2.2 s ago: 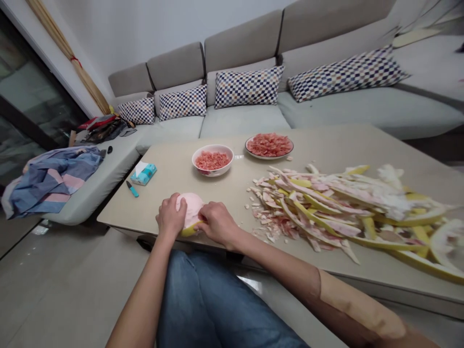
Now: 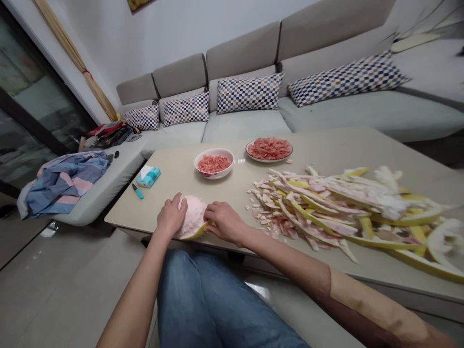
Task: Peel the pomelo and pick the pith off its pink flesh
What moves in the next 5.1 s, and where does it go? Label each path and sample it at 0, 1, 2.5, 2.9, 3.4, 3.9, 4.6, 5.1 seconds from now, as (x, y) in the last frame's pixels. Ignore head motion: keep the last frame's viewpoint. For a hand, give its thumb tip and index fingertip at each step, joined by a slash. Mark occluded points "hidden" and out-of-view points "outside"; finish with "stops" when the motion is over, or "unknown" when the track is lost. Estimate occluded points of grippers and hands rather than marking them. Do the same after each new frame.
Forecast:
yellow pomelo rind strip: (199, 231) (198, 225) (207, 222) (209, 222) (204, 211) (201, 214) (197, 215) (187, 215)
left hand: (186, 201)/(183, 197) (188, 194)/(191, 193) (202, 202)/(201, 195) (206, 201)/(201, 194) (192, 198)/(192, 194) (198, 208)/(198, 206) (196, 202)/(197, 203) (184, 201)/(186, 201)
right hand: (204, 230)/(207, 222) (202, 223)/(205, 214) (209, 219)/(210, 214) (209, 223)/(212, 217) (214, 211)/(217, 202) (202, 214)/(199, 209) (208, 208)/(206, 214) (221, 208)/(217, 215)

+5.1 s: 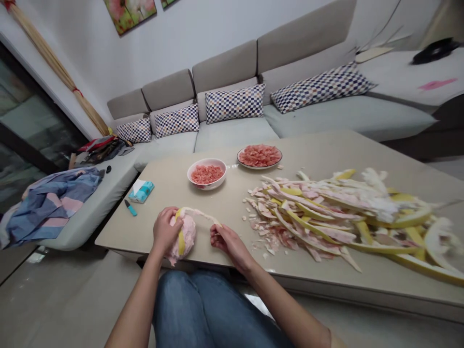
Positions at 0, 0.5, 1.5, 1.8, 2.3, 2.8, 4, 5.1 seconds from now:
yellow pomelo rind strip: (181, 234) (178, 234) (186, 228) (195, 231) (203, 221) (207, 236) (201, 243) (205, 249)
pale pith strip: (202, 215) (261, 198) hidden hidden hidden hidden hidden hidden
left hand: (177, 219)/(179, 218) (179, 218)/(179, 218) (178, 213)/(185, 211) stops
right hand: (215, 224)/(212, 231) (273, 208)/(267, 215) (185, 233)/(187, 228) (195, 231)/(193, 231) (200, 232)/(196, 227) (217, 236)/(217, 237) (198, 241)/(198, 239) (206, 247)/(206, 252)

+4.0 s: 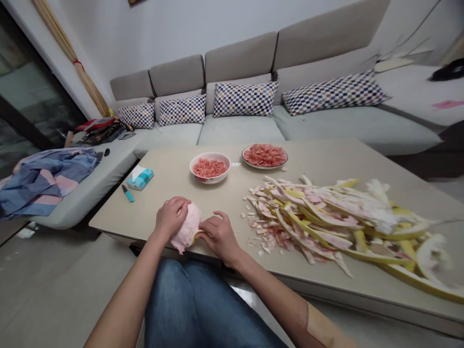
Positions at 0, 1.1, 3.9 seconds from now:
pink pomelo: (185, 224) (185, 224) (195, 225)
right hand: (197, 232)/(197, 230) (205, 239)/(205, 244) (202, 211)/(209, 220)

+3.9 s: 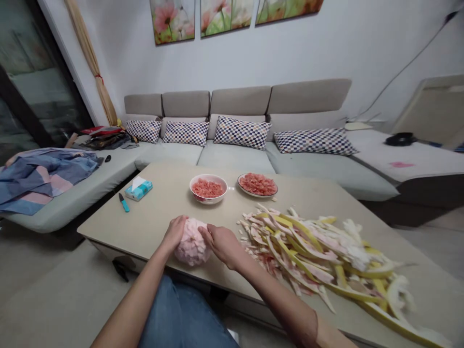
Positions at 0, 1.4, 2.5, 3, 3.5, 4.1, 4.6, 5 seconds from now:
left hand: (185, 215)/(191, 219) (196, 247)/(189, 225) stops
right hand: (201, 228)/(207, 238) (208, 236)/(201, 232) (202, 242)/(200, 234) (207, 237)/(204, 237) (207, 235)/(205, 238) (207, 234)/(203, 234) (208, 233)/(205, 236) (211, 228)/(207, 231)

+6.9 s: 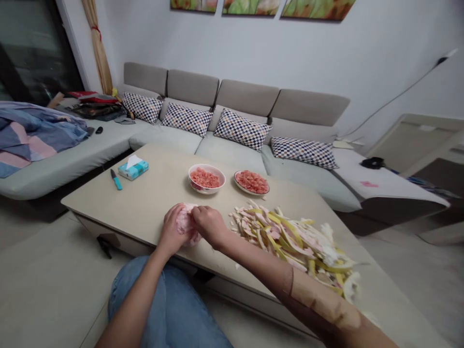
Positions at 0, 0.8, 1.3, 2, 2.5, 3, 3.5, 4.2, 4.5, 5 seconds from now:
right hand: (195, 218)/(194, 216) (198, 221)/(193, 216) (195, 215)/(195, 215) (200, 214)/(196, 211) (196, 213)/(197, 214) (198, 213)/(195, 212) (195, 213)/(196, 214) (191, 214)/(191, 213) (197, 202)/(196, 206) (199, 218)/(200, 216)

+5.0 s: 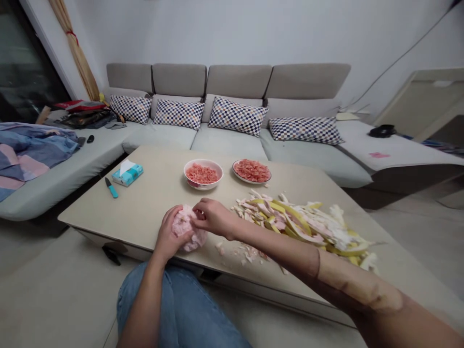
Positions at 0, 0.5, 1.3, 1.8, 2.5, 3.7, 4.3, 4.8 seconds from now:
left hand: (190, 229)/(182, 208) (191, 229)/(183, 208) (187, 229)/(176, 209) (191, 227)/(175, 211) (191, 229)/(182, 212) (189, 228)/(181, 212) (187, 230)/(180, 212) (189, 240)/(179, 213)
right hand: (195, 220)/(197, 217) (202, 214)/(200, 215) (273, 209)/(262, 206) (204, 211)/(194, 208) (195, 220)/(197, 220) (187, 216)/(190, 218) (195, 201)/(188, 202) (245, 209)/(243, 210)

